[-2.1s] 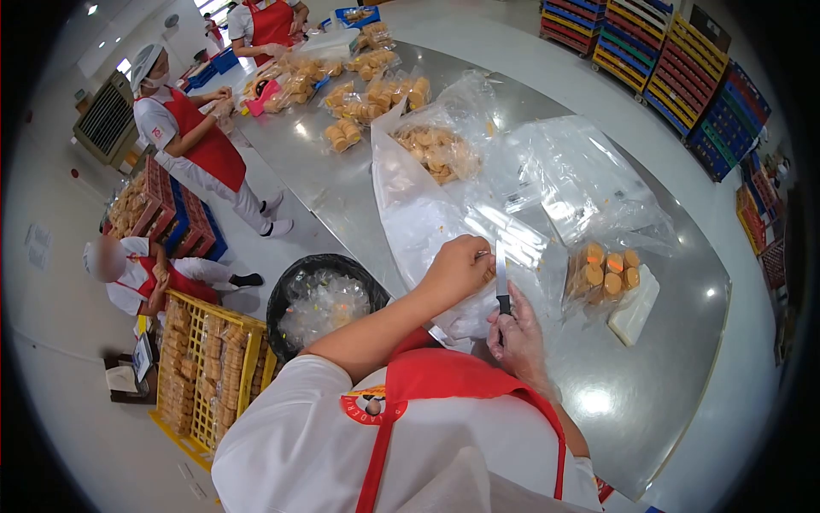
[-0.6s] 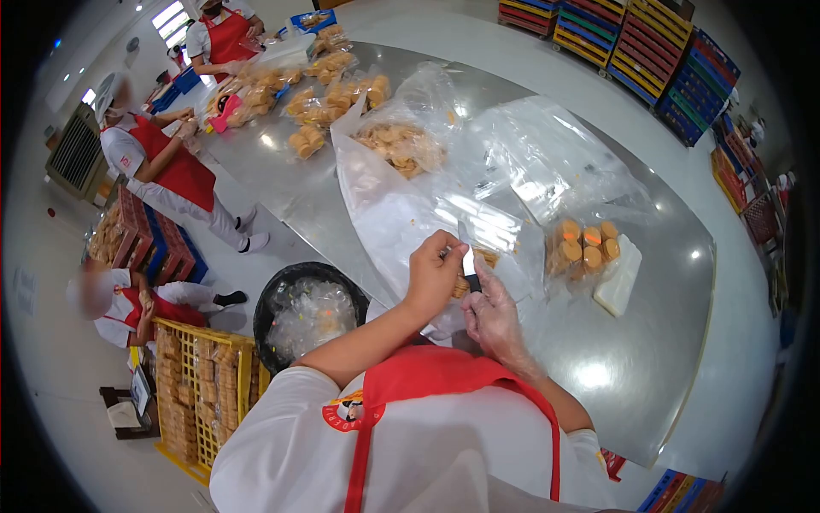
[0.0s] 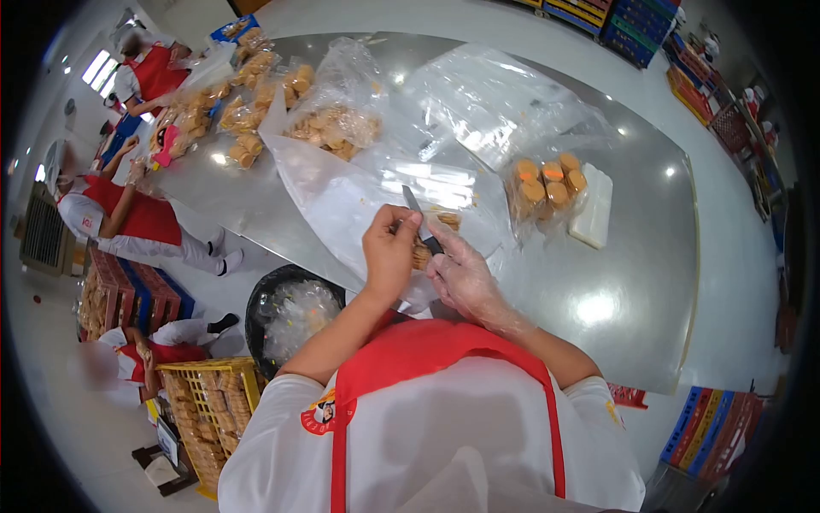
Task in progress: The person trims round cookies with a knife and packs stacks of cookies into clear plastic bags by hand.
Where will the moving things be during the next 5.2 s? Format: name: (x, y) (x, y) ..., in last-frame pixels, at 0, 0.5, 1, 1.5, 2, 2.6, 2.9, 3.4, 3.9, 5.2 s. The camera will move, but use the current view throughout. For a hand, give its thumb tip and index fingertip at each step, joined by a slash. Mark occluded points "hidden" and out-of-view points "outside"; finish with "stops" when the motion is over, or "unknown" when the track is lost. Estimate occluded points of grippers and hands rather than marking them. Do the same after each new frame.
black-handled knife: (422, 223) (424, 235) (432, 236) (443, 238) (433, 240) (427, 245) (438, 239) (440, 232) (431, 232) (427, 237)
left hand: (415, 214)/(413, 217) (418, 212)/(417, 214) (432, 219)/(430, 216) (431, 227)/(430, 219) (416, 215)/(416, 210) (422, 212)/(422, 208) (434, 217)/(423, 202) (431, 235)/(427, 226) (420, 216)/(419, 213) (422, 228)/(420, 214)
right hand: (438, 265)/(428, 228) (441, 272)/(430, 233) (449, 262)/(435, 229) (452, 254)/(445, 228) (448, 266)/(441, 235) (439, 269)/(431, 237) (451, 259)/(442, 231) (453, 258)/(449, 231) (440, 263)/(439, 231) (438, 266)/(435, 234)

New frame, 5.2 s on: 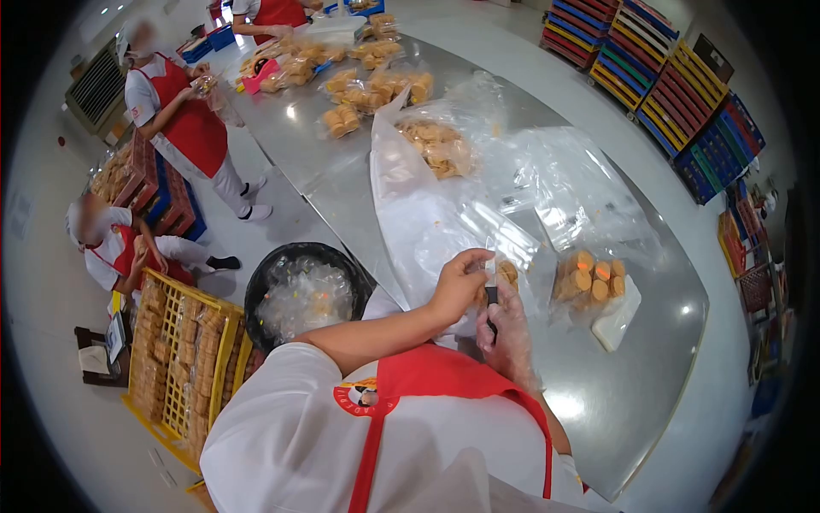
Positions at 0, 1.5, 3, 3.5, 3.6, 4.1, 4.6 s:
black-handled knife: (491, 282) (486, 296) (539, 305) hidden hidden hidden hidden
small clear bag of round cookies: (497, 281) (497, 281) (497, 281) (500, 295) (506, 297) (545, 294) (524, 284)
left hand: (489, 272)/(491, 259) (492, 271)/(497, 270) (486, 249)/(494, 246) (473, 250)/(478, 242) (470, 260)/(473, 252) (473, 293)/(496, 265) (503, 315)/(512, 269)
right hand: (491, 310)/(496, 282) (477, 315)/(478, 287) (533, 324)/(546, 301) (512, 302)/(512, 295) (519, 303)/(520, 296) (565, 308)/(567, 301) (553, 303)/(553, 296)

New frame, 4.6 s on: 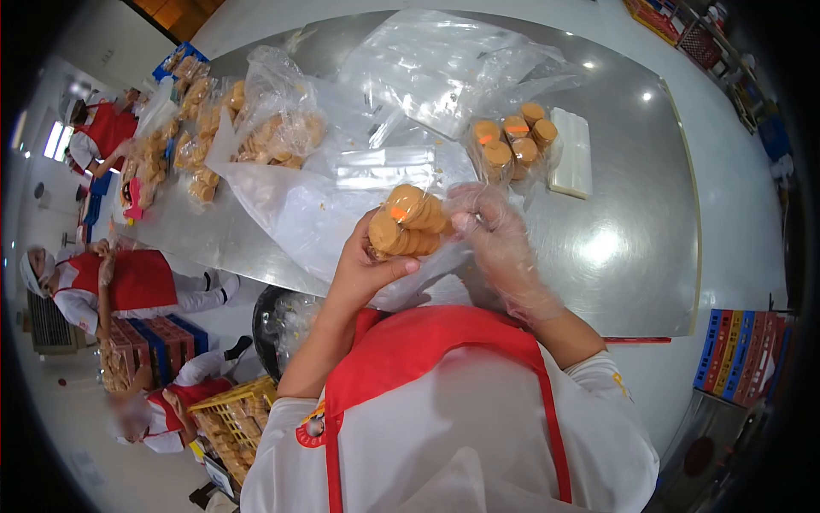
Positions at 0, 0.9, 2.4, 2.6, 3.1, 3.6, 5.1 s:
small clear bag of round cookies: (409, 222) (406, 247) (406, 253) (407, 254) (408, 258) (406, 257) (397, 261)
left hand: (412, 267)/(397, 208) (384, 266)/(397, 219) (402, 243)/(394, 221) (405, 242)/(394, 220) (411, 255)/(397, 222) (403, 250)/(393, 222) (387, 248)/(392, 223)
right hand: (456, 219)/(450, 212) (438, 244)/(427, 217) (421, 246)/(422, 231) (417, 248)/(420, 230) (424, 250)/(427, 236) (424, 251)/(431, 227) (422, 271)/(425, 231)

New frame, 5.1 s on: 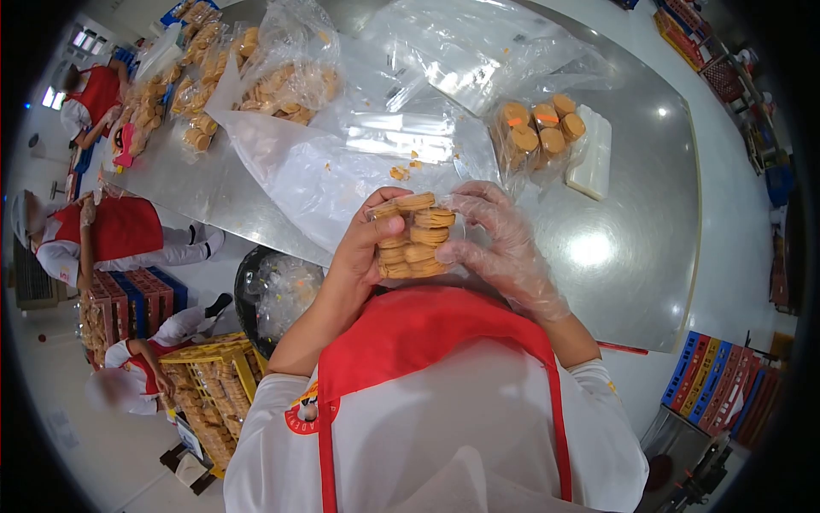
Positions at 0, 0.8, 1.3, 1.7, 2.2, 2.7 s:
small clear bag of round cookies: (413, 236) (418, 235) (412, 239) (364, 230) (367, 238) (392, 239)
small stack of round cookies: (434, 226) (441, 225) (451, 226) (456, 193) (413, 205) hidden
left hand: (401, 221)/(407, 194) (408, 217)/(414, 197) (403, 220)/(413, 199) (345, 219)/(361, 192) (352, 224)/(365, 197) (384, 226)/(384, 200)
right hand: (441, 252)/(449, 208) (452, 247)/(456, 206) (458, 245)/(463, 205) (456, 204)/(461, 190) (418, 207)/(422, 194) (422, 222)/(418, 197)

